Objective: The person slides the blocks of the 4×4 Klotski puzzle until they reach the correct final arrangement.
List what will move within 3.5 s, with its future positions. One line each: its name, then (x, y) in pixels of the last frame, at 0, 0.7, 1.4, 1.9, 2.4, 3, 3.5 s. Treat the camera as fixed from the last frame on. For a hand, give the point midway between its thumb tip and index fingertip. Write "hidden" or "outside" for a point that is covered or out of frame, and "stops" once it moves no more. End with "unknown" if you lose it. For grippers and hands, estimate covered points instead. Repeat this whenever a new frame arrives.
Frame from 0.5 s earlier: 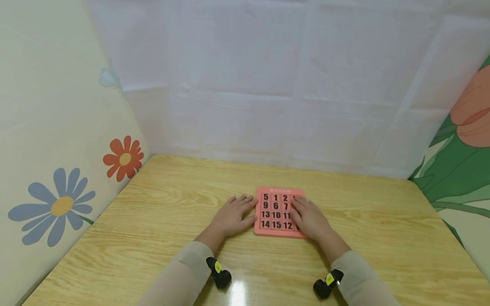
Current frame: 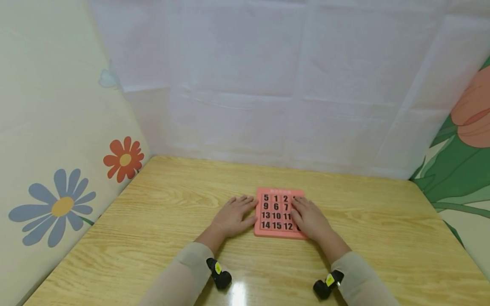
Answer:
right hand: (275, 203) (279, 212) (280, 221) (280, 220) (280, 217) (279, 212) (278, 211)

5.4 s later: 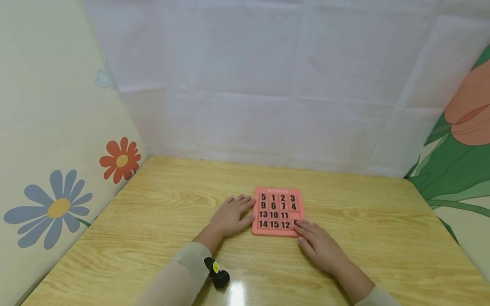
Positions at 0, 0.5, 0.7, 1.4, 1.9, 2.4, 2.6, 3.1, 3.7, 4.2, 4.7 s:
pink number 12 tile: (286, 225) (286, 225) (286, 225) (286, 225) (286, 225) (286, 226) (286, 226) (288, 226) (293, 225) stops
right hand: (279, 230) (278, 225) (278, 224) (278, 222) (273, 225) (265, 232) (265, 232) (267, 232) (272, 232) stops

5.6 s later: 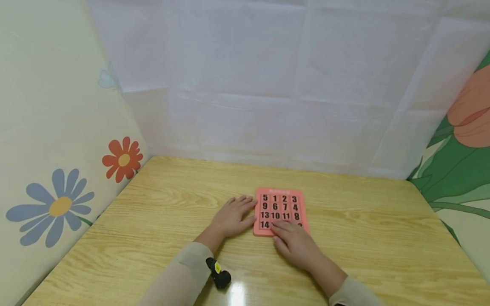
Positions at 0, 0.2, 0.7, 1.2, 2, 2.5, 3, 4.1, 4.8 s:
pink number 15 tile: (276, 225) (275, 225) (278, 225) (284, 225) (287, 226) (286, 225) hidden hidden hidden
pink number 14 tile: (265, 224) (265, 224) (265, 224) (265, 224) (265, 224) (265, 224) (265, 225) (270, 225) (275, 226)
right hand: (255, 230) (256, 230) (259, 231) (263, 231) (266, 231) (263, 232) (251, 231) (251, 231) (256, 231)

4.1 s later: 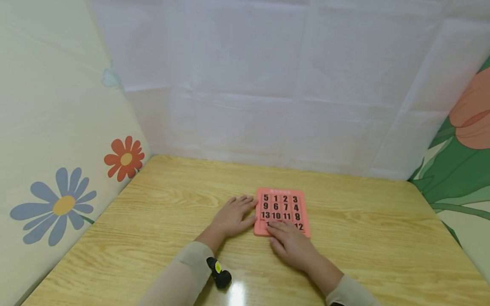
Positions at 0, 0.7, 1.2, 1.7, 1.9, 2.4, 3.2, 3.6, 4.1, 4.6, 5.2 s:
pink number 13 tile: (266, 215) (266, 215) (266, 215) (266, 215) (265, 215) (266, 215) (265, 220) (266, 223) stops
right hand: (252, 231) (257, 231) (258, 231) (253, 226) (250, 223) (250, 222) (250, 227) (250, 229) (250, 232) (251, 229) (254, 216)

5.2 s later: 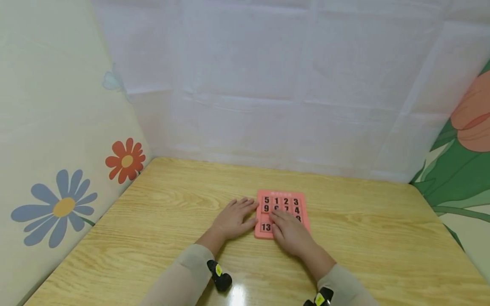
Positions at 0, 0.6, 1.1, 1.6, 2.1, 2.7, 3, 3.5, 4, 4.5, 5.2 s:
right hand: (254, 218) (251, 212) (251, 214) (251, 218) (251, 221) (252, 223) (252, 220) (254, 209) (250, 206) (249, 208) (250, 212)

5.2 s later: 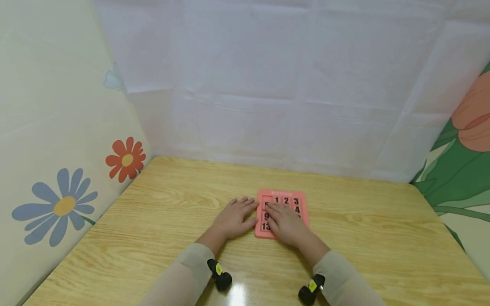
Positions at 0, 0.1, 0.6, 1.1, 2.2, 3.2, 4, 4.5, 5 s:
pink number 1 tile: (277, 200) (277, 200) (277, 200) (277, 200) (275, 200) (268, 199) stops
right hand: (250, 211) (250, 212) (250, 213) (253, 209) (257, 206) (249, 206) (258, 205) (265, 204) (262, 205)

